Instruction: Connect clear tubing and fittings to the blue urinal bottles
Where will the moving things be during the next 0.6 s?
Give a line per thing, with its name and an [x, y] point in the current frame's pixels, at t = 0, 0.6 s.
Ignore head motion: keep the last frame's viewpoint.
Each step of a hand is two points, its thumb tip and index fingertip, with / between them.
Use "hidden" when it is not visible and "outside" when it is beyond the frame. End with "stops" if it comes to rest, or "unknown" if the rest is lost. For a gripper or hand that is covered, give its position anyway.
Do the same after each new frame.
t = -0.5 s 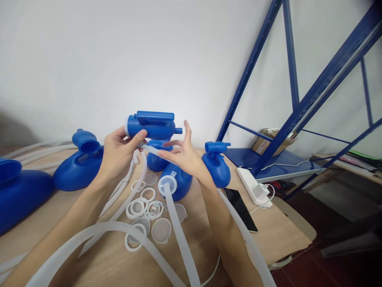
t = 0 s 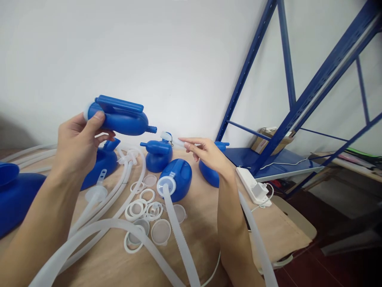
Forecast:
blue urinal receiver with handle and spout: [118, 117] [142, 137]
left hand: [110, 111]/[106, 121] [147, 149]/[143, 144]
right hand: [183, 143]/[176, 139] [182, 133]/[180, 149]

